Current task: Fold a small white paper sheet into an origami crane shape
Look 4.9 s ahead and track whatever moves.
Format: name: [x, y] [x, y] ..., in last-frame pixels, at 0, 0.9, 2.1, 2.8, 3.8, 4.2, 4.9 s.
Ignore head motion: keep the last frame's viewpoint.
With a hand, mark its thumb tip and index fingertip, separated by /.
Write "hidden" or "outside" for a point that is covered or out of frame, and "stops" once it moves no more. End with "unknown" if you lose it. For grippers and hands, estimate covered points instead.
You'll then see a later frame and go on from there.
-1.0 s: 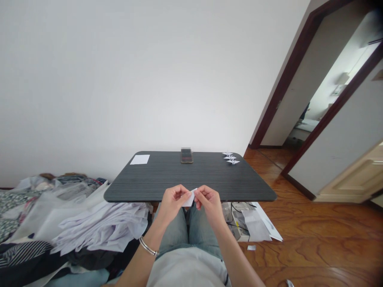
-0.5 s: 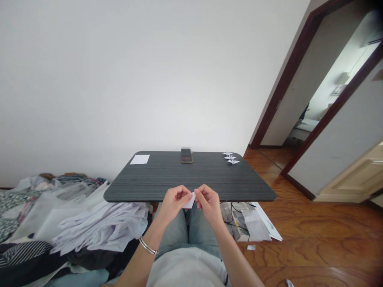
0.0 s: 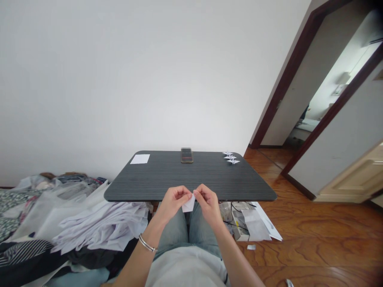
folded white origami paper: [190, 203] [192, 197] [193, 196] [193, 193] [190, 190] stops
left hand: [194, 194]/[191, 199] [194, 196]/[190, 202] [192, 193]/[190, 202] [190, 193]/[189, 199] [186, 189]/[185, 188] [187, 189]/[185, 189] [190, 192]/[186, 191]
right hand: [195, 191]/[199, 200] [201, 185]/[199, 197] [196, 188]/[197, 195] [194, 189]/[198, 198] [194, 192]/[191, 196] [192, 194]/[191, 195] [194, 191]/[192, 194]

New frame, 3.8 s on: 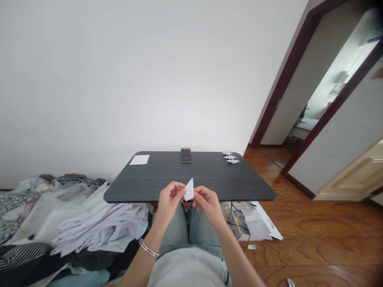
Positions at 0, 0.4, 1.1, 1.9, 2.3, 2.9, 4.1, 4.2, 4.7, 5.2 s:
left hand: [186, 190]/[185, 188] [187, 189]/[185, 189] [190, 192]/[186, 191] [190, 193]/[189, 185] [190, 194]/[189, 180] [191, 195]/[192, 181] [187, 190]/[188, 181] [188, 191]/[188, 180] [191, 194]/[189, 182] [186, 189]/[183, 189]
right hand: [194, 192]/[192, 196] [192, 194]/[191, 195] [194, 191]/[192, 195] [191, 197]/[192, 187] [194, 193]/[194, 186] [197, 190]/[195, 193] [199, 189]/[197, 197] [200, 189]/[198, 197] [198, 188]/[200, 197] [196, 189]/[201, 186]

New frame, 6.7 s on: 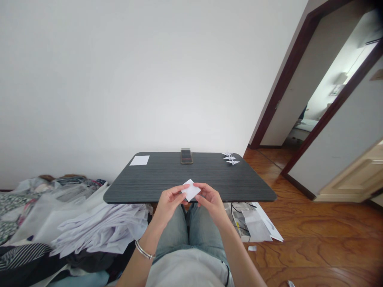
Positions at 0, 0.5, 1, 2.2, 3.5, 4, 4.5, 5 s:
left hand: [189, 193]/[191, 185] [191, 196]/[193, 188] [190, 197]/[190, 182] [191, 194]/[193, 185] [191, 193]/[193, 189] [187, 188]/[188, 191] [185, 186]/[185, 192] [186, 187]/[185, 193]
right hand: [195, 196]/[193, 185] [196, 194]/[194, 188] [199, 192]/[195, 185] [199, 195]/[198, 191] [199, 193]/[198, 190] [198, 188]/[195, 190] [198, 187]/[192, 190] [194, 190]/[192, 187]

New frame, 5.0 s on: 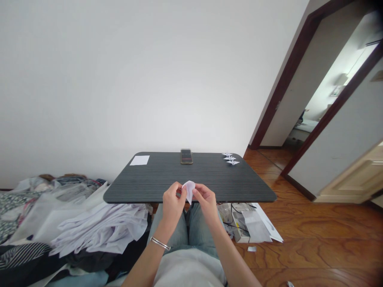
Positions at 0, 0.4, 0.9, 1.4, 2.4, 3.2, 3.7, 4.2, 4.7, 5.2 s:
left hand: [185, 187]/[185, 193] [184, 187]/[184, 194] [184, 188]/[184, 191] [186, 193]/[190, 182] [187, 189]/[185, 181] [189, 189]/[185, 180] [185, 186]/[182, 182] [184, 188]/[187, 184] [184, 187]/[187, 181] [184, 187]/[185, 179]

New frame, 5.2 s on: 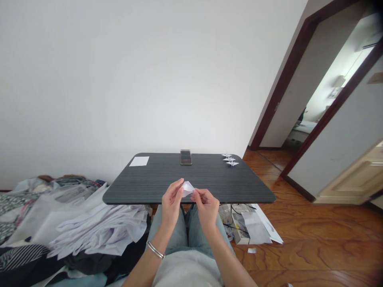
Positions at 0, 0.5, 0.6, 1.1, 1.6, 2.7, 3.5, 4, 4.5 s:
folded white origami paper: [187, 189] [190, 187] [190, 187] [191, 188] [190, 188] [188, 191] [192, 195] stops
left hand: [183, 188]/[185, 180] [180, 193]/[187, 187] [180, 193]/[187, 187] [182, 198]/[189, 192] [186, 197]/[188, 185] [189, 194]/[186, 182] [193, 196]/[193, 184] stops

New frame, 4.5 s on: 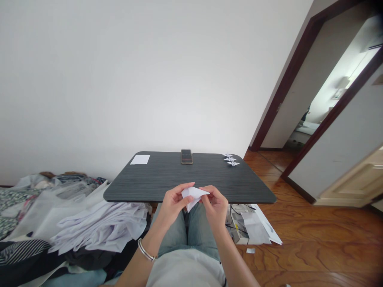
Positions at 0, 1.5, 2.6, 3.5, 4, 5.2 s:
left hand: [194, 196]/[195, 185] [192, 193]/[195, 184] [190, 193]/[188, 184] [189, 196]/[192, 189] [189, 196]/[191, 189] [186, 191]/[184, 180]
right hand: [202, 193]/[199, 192] [193, 194]/[192, 190] [189, 199]/[192, 187] [195, 200]/[192, 192] [195, 199]/[193, 191] [193, 196]/[192, 190]

